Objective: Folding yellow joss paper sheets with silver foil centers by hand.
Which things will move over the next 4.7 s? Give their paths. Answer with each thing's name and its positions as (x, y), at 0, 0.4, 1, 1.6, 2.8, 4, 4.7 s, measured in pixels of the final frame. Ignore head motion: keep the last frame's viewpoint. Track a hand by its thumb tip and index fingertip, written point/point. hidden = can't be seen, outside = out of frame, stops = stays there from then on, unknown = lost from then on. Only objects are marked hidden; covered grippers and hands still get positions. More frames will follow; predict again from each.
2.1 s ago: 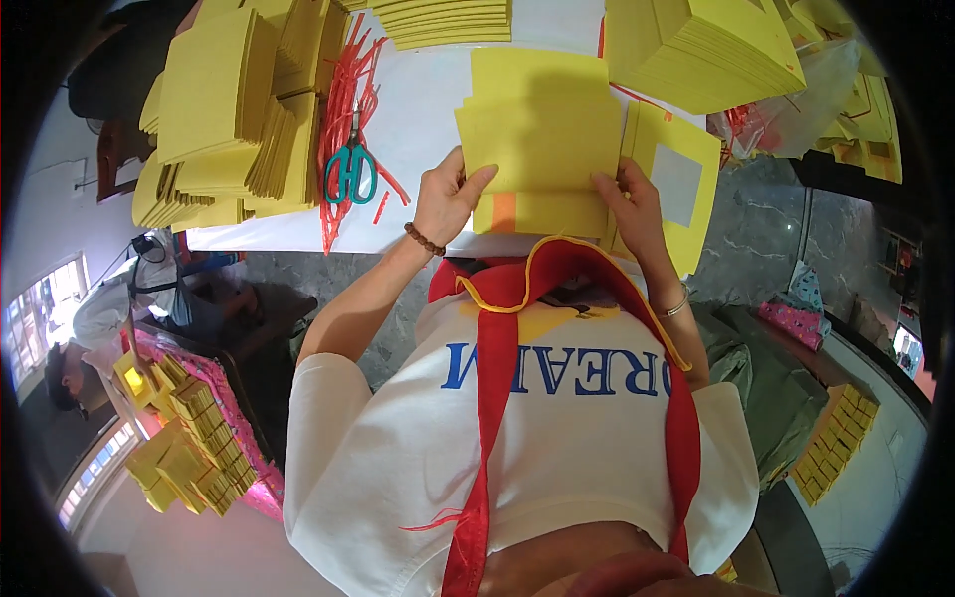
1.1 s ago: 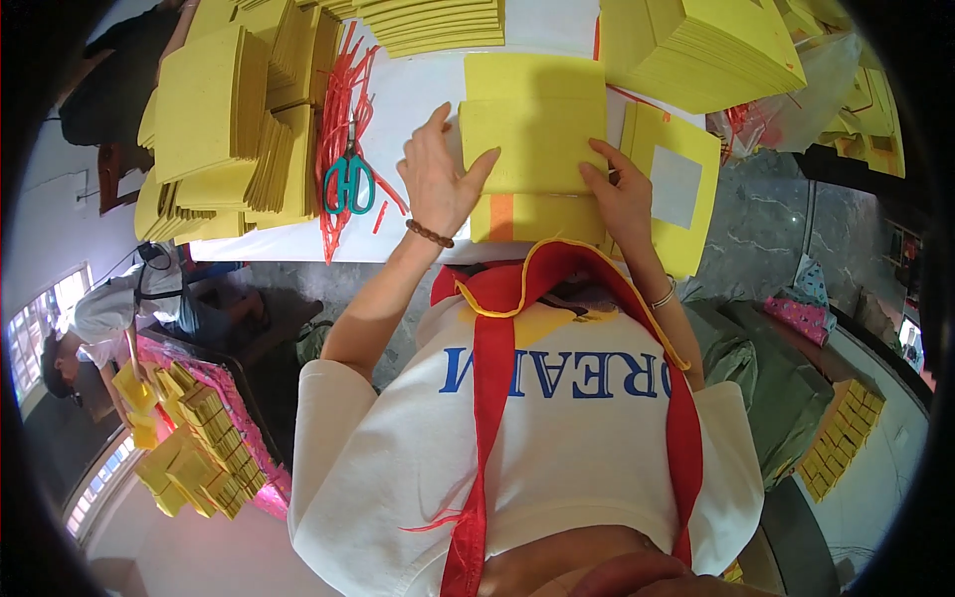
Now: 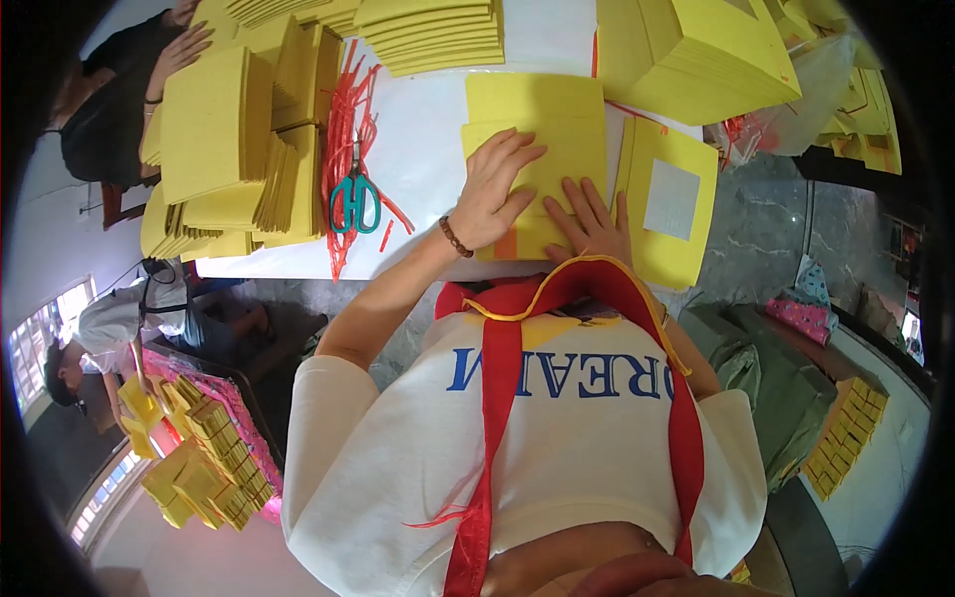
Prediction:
folded yellow joss paper: (537, 161) (538, 164) (538, 161) (540, 173) (552, 182) stops
left hand: (536, 203)/(547, 156) (529, 217)/(547, 183) (536, 203)/(550, 170) (519, 202)/(544, 162) (417, 27)/outside (412, 34)/(444, 13) (414, 30)/(455, 5)

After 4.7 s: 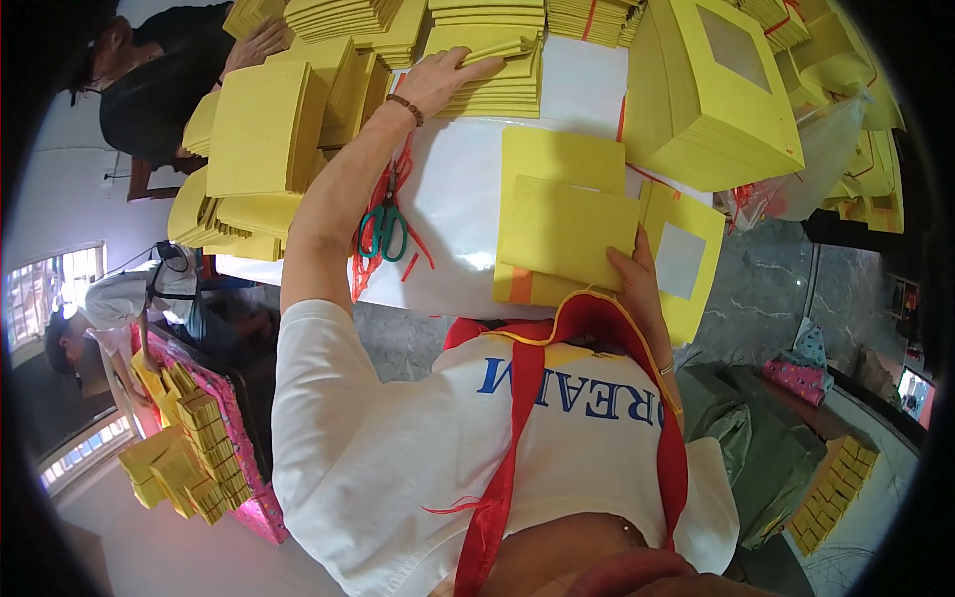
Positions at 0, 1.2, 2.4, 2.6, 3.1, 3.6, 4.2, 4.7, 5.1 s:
folded yellow joss paper: (569, 233) (567, 233) (567, 233) (567, 232) (569, 231) (571, 229) (508, 188) (511, 168) (527, 192)
left hand: (459, 73)/(500, 55) (465, 84)/(485, 74) (472, 107)/(496, 94) (482, 112)/(499, 98) (475, 108)/(505, 75) (494, 101)/(502, 54) (471, 219)/(471, 182) (479, 196)/(477, 172) (497, 215)/(502, 189)

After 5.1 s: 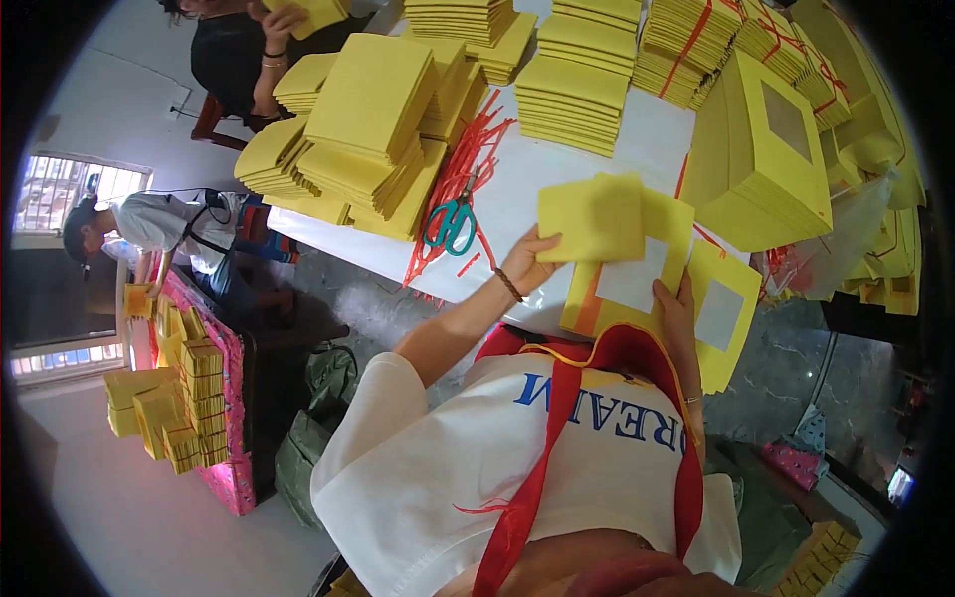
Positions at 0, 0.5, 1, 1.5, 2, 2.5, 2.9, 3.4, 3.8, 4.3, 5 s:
folded yellow joss paper: (591, 221) (532, 167) stops
left hand: (561, 235)/(568, 214) (505, 169)/(502, 151) (503, 174)/(497, 150) (565, 177)/(562, 150) (562, 180)/(557, 152) (587, 252)/(575, 219) (587, 263)/(572, 226) (583, 266)/(569, 226) (586, 262)/(572, 223) (564, 248)/(555, 218) unknown
right hand: (658, 282)/(671, 258) (658, 281)/(671, 259) (658, 281)/(671, 259) (659, 283)/(672, 261) (654, 281)/(667, 259) (652, 276)/(666, 254) (652, 279)/(666, 253) (668, 280)/(665, 259) (676, 276)/(665, 257) (693, 283)/(688, 265) (688, 304)/(673, 278)

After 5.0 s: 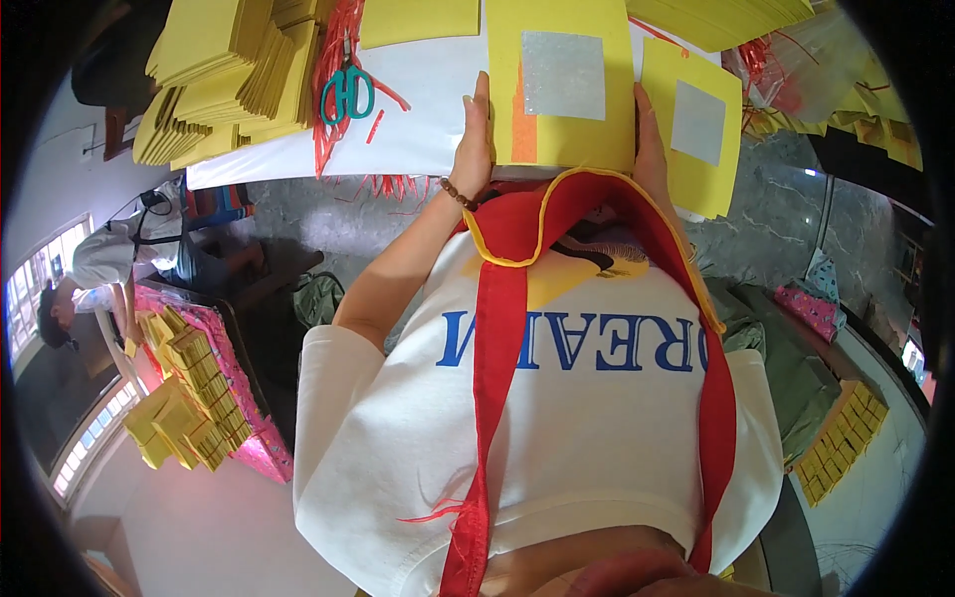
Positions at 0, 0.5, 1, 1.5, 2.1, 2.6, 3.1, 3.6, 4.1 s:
yellow joss paper with silver foil: hidden hidden hidden (560, 77) (561, 74) (560, 76) (557, 73) (562, 72) (559, 120)
right hand: (655, 108)/(629, 85) (659, 114)/(639, 90) (594, 155)/(634, 98) (593, 166)/(617, 109) (603, 242)/(555, 253) (618, 148)/(651, 97) (611, 122)/(616, 88) (622, 118)/(623, 100) (611, 172)/(611, 151)

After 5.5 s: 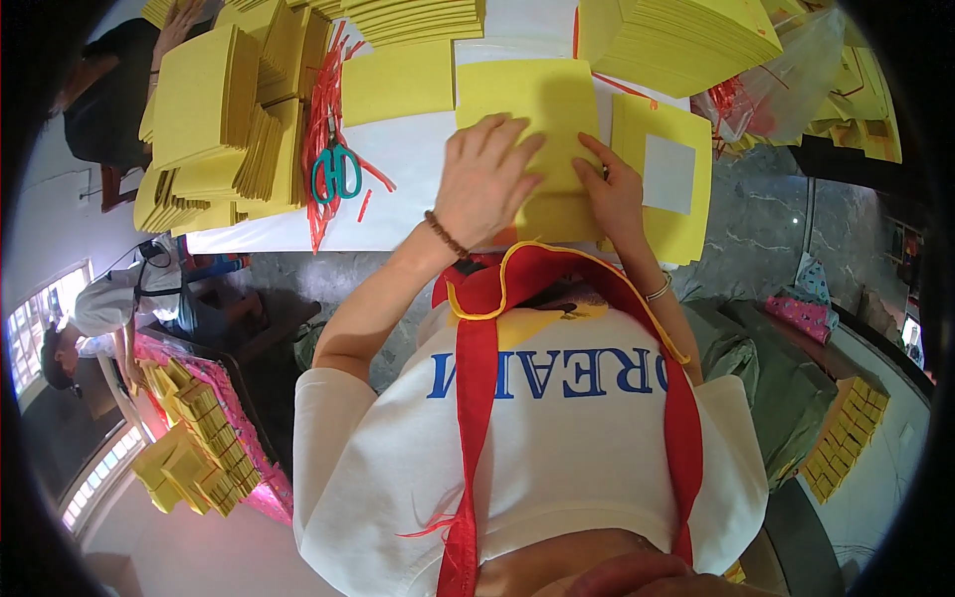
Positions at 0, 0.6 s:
left hand: (533, 179)/(541, 134) (553, 190)/(554, 137)
right hand: (579, 163)/(582, 138) (539, 219)/(550, 166)

